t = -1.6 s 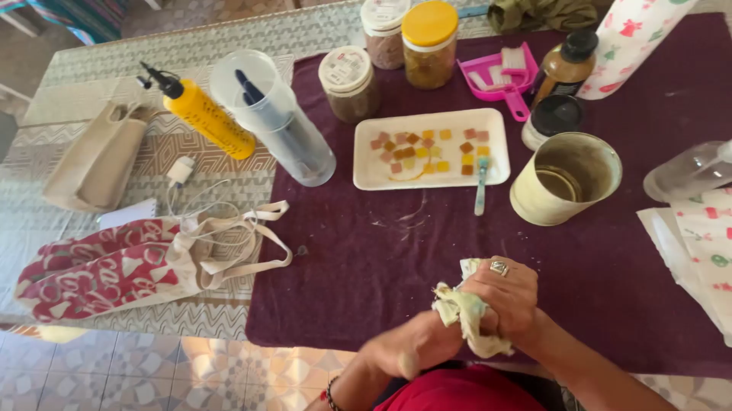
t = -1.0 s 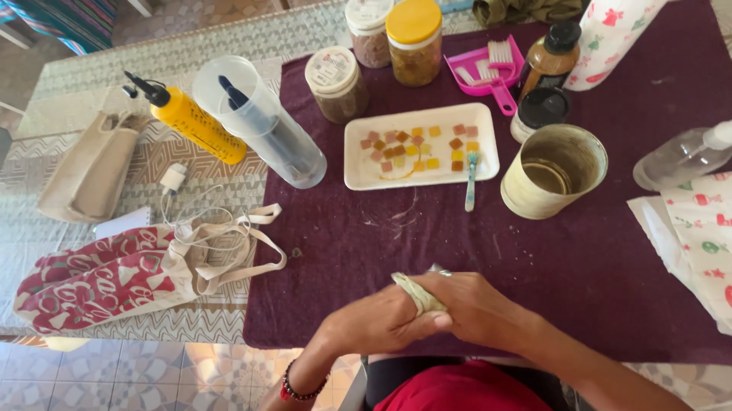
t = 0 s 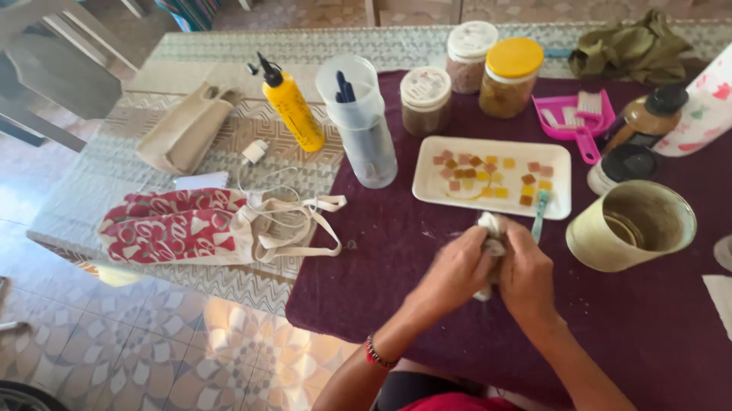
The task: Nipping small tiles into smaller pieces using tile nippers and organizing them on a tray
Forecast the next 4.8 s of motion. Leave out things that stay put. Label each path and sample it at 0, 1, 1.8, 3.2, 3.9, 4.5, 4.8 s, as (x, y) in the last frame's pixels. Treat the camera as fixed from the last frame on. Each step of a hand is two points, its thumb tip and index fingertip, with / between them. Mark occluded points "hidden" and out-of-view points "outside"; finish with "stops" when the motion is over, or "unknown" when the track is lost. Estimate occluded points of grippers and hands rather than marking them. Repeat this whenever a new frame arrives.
stained pale rag: (491, 248) (482, 264) stops
tall clear plastic container: (360, 123) (397, 196) (395, 196) (396, 200) (396, 198) (392, 193) (390, 194)
blue-handled pliers: (348, 100) (407, 222) (404, 227) (454, 239) (487, 234) stops
left hand: (493, 253)/(490, 245) (414, 229)/(402, 250) (418, 228)/(401, 246) (422, 230)/(384, 247) (419, 228)/(401, 232) (412, 228)/(394, 226) (427, 234)/(402, 228)
right hand: (507, 237)/(497, 220) (417, 233)/(416, 205) (401, 216)/(403, 206) (445, 251)/(445, 247) (419, 232)/(426, 223) (395, 223)/(385, 198) (399, 225)/(409, 230)

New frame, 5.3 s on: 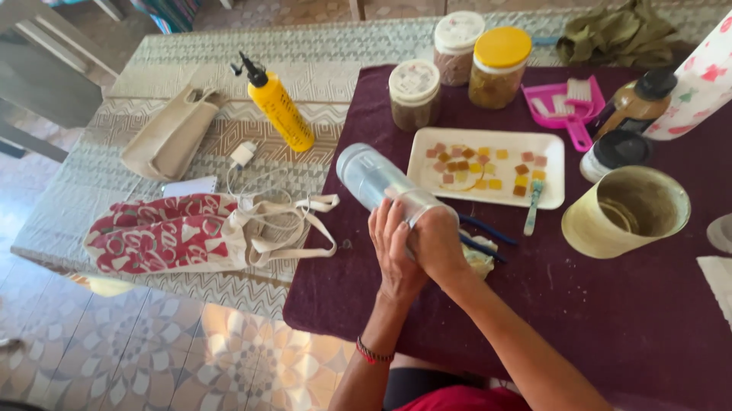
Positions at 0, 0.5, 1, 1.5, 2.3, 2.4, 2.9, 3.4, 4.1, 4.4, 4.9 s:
tall clear plastic container: (387, 190) (387, 191) (395, 196) (382, 204) (373, 199) (376, 195) (396, 182) (407, 183) (402, 194) (400, 196) (356, 152)
small shiny metal piece: hidden (412, 233) (419, 272) stops
left hand: (425, 229)/(405, 222) (424, 232)/(400, 224) (364, 217)/(361, 210) (350, 203)/(390, 189) (432, 228)/(374, 197) (437, 222)/(377, 194) (458, 219)/(381, 180) (426, 206)/(397, 178) (399, 199)/(392, 182) (390, 188)/(384, 178) (342, 139)/(338, 137)
right hand: (395, 228)/(411, 237) (398, 237)/(409, 244) (404, 235)/(404, 235) (387, 255)/(387, 240) (462, 205)/(434, 199) (465, 196)/(432, 195) (457, 199)/(440, 202) (423, 241)/(420, 215) (409, 247)/(406, 238) (407, 244)/(407, 237) (421, 262)/(412, 257)

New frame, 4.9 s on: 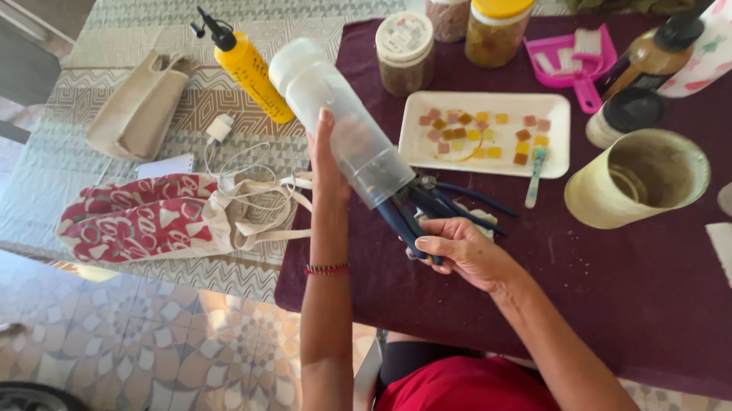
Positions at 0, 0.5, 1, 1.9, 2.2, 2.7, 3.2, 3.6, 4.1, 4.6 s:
tall clear plastic container: (341, 123) (338, 136) (336, 138) (332, 134) (328, 124) (328, 124) (328, 124) (328, 124) (327, 120) (333, 120)
blue-handled pliers: (460, 200) (460, 200) (460, 200) (460, 200) (436, 189) (426, 187) (391, 184) (390, 206) (379, 197) (361, 165)
wheeled tile nippers: (406, 226) (370, 212) (383, 214) (462, 240) stops
blue-handled spring pliers with yellow collars: (423, 199) (394, 188) (373, 192) (373, 192) (373, 192) (367, 185) (359, 186) (353, 190) (359, 196) (346, 170)
left hand: (323, 109)/(320, 106) (319, 122)/(317, 121) (317, 120)/(318, 120) (322, 118)/(293, 124) (371, 183)/(330, 156) (368, 230)/(319, 188) (368, 227)/(336, 179) (356, 213)/(328, 181) (341, 188)/(340, 143) (338, 182)/(334, 138)
right hand: (414, 244)/(404, 238) (379, 257)/(388, 242) (407, 252)/(417, 195) (431, 221)/(432, 206) (447, 211)/(459, 190) (435, 204)/(442, 192) (398, 200)/(402, 200) (390, 222)/(405, 188) (365, 243)/(376, 188) (358, 194)/(362, 165)

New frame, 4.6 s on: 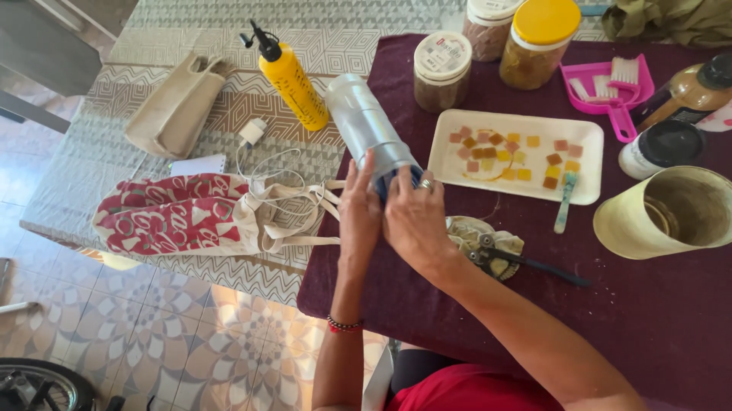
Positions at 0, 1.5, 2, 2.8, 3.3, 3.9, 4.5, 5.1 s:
tall clear plastic container: (371, 134) (375, 83) stops
blue-handled pliers: (396, 179) (391, 39) stops
wheeled tile nippers: (504, 259) (504, 259) (508, 272) (548, 229) (517, 251) (600, 242) (661, 232) (609, 237)
blue-handled spring pliers with yellow collars: (383, 184) (362, 58) stops
small teal spatula: (564, 203) (564, 203) (564, 203) (564, 203) (564, 203) (564, 203) (485, 178) (421, 179)
left hand: (372, 194)/(373, 152) (365, 54)/(347, 21) (469, 194)/(472, 184) (503, 223)/(507, 220) (510, 264)/(525, 262) (510, 196)/(501, 199) (467, 205)/(464, 203) (418, 207)/(411, 205)
right hand: (392, 208)/(399, 180) (394, 219)/(398, 191) (511, 323)/(538, 257) (511, 270)/(513, 257) (495, 295)/(538, 258) (531, 312)/(536, 300) (569, 269)/(591, 249) (544, 275)/(557, 254)

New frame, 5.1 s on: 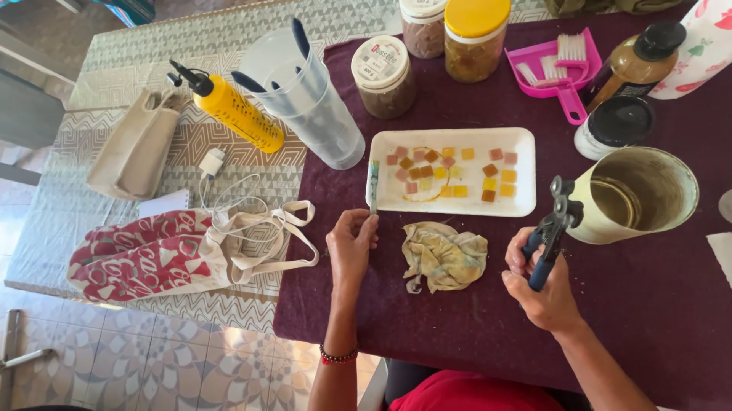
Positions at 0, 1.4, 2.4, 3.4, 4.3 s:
wheeled tile nippers: (552, 231) (557, 219) (540, 205) (554, 123) (557, 129)
left hand: (376, 216)/(370, 215) (457, 153)/(447, 134) (454, 156)/(463, 146) (478, 171)/(477, 176) (465, 161)/(469, 170)
right hand: (504, 272)/(514, 249) (508, 270)/(515, 248) (500, 259)/(501, 240) (479, 178)/(509, 168) (477, 190)/(505, 172)

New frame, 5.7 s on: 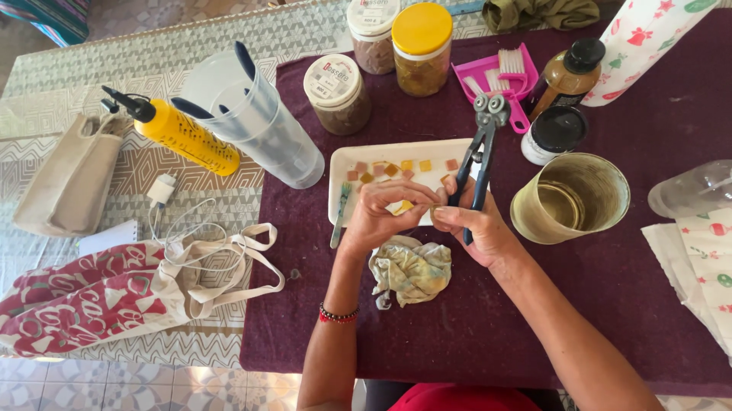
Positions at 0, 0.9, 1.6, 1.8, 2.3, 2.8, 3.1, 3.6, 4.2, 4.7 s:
wheeled tile nippers: (482, 148) (476, 150) (482, 163) (482, 158) (516, 145) (502, 159) (499, 166) (509, 160) (504, 163) (474, 170)
small yellowish tile: (436, 205) hidden (424, 208) (426, 205) (434, 196) stops
left hand: (435, 209)/(435, 206) (387, 174)/(385, 175) (421, 208)/(427, 201) (424, 204)/(425, 199) (432, 204)/(427, 198) (431, 193)/(430, 194) (428, 190)/(429, 192) (424, 188)/(425, 189) (432, 193)/(430, 183) (425, 191)/(427, 187)
right hand: (435, 213)/(450, 189) (427, 219)/(445, 193) (424, 211)/(451, 195) (425, 206)/(450, 191) (440, 193)/(470, 176) (432, 196)/(464, 185) (429, 194)/(462, 189) (435, 190)/(466, 186) (433, 190)/(468, 187) (433, 195)/(458, 190)

